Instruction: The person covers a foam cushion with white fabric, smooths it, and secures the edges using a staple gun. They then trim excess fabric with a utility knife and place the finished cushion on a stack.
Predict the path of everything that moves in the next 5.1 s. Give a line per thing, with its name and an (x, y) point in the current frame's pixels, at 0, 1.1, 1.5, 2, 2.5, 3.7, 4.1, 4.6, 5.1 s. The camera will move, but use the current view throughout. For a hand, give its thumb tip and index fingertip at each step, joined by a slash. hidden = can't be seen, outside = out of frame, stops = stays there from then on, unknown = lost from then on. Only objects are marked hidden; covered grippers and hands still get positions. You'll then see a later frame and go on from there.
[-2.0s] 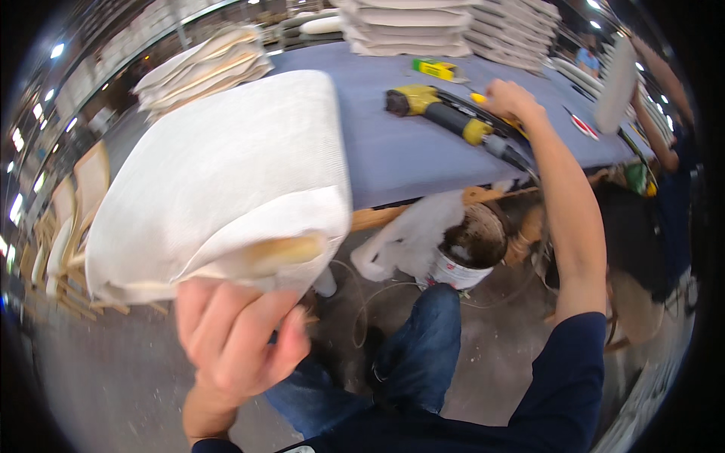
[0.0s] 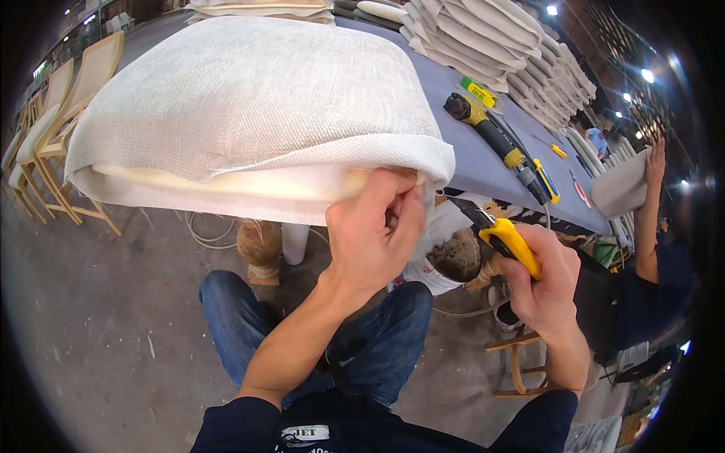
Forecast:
white fabric-covered foam cushion: (258, 119) (269, 111) (269, 115) (270, 116) (273, 116) (279, 114) (283, 115) stops
yellow utility knife: (507, 242) (470, 216) (477, 221) (486, 229) (465, 222) (469, 231) (464, 233) (453, 230) (457, 233)
small white foam strip: hidden hidden (405, 181) (410, 183) (409, 191) (396, 187) (397, 194) (388, 194) (386, 194)
left hand: (410, 191)/(407, 184) (414, 196)/(414, 191) (400, 192)/(390, 181) (407, 195)/(401, 178) (407, 196)/(402, 181) (397, 195)/(397, 172) (398, 200)/(392, 178) (399, 199)/(389, 182) (393, 199)/(389, 179)
right hand: (497, 262)/(505, 220) (484, 248)/(477, 198) (488, 250)/(482, 202) (487, 256)/(487, 206) (481, 254)/(473, 201) (468, 254)/(476, 205) (463, 259)/(470, 205) (453, 256)/(460, 206) (454, 256)/(463, 205)

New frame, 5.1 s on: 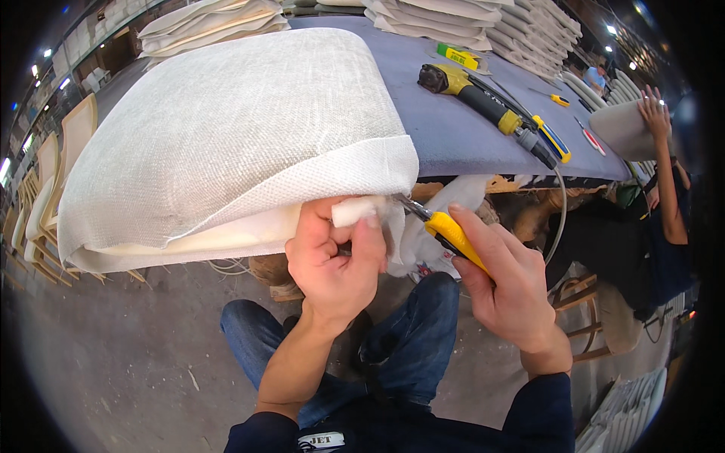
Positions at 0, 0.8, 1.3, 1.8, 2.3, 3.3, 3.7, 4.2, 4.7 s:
white fabric-covered foam cushion: (240, 147) (238, 147) (240, 146) (271, 150) (271, 150) (195, 166) (214, 174) (232, 164) (362, 137)
yellow utility knife: (452, 236) (453, 237) (446, 233) (531, 302) (467, 357) (431, 235) (478, 222) (469, 148) (59, 377)
small white foam strip: (357, 211) (350, 221) (346, 223) (375, 327) (473, 217) hidden hidden hidden hidden
left hand: (366, 215)/(356, 194) (362, 230)/(348, 211) (344, 234)/(339, 216) (368, 325)/(361, 316) (453, 242)/(448, 219) (84, 236)/(79, 220) (121, 279)/(100, 250) (121, 253)/(111, 202) (114, 311)/(88, 239)
right hand: (455, 261)/(451, 204) (457, 258)/(452, 207) (455, 259)/(446, 205) (525, 317)/(524, 271) (469, 358)/(463, 346) (444, 231)/(434, 175) (487, 211)/(478, 169) (448, 156)/(433, 90) (92, 381)/(63, 334)

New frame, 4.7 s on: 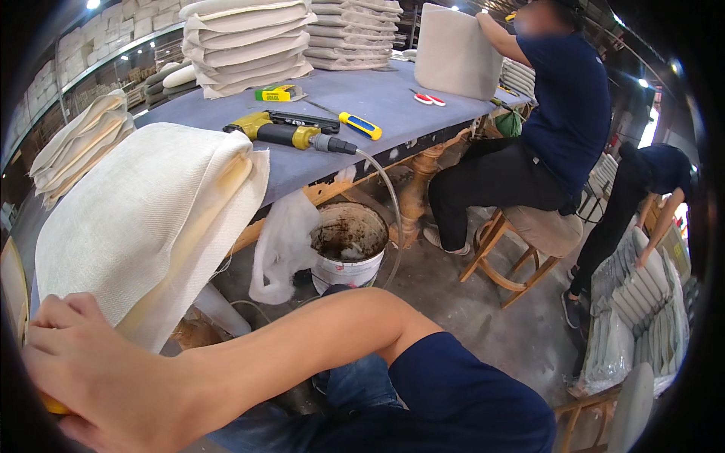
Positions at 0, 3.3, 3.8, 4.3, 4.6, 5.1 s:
white fabric-covered foam cushion: (147, 226) hidden (139, 229) (142, 264) (146, 255) (146, 240)
yellow utility knife: hidden hidden hidden (55, 229) (68, 203) (69, 204)
wad of white fiber stuffing: hidden hidden hidden hidden (169, 414) (69, 320)

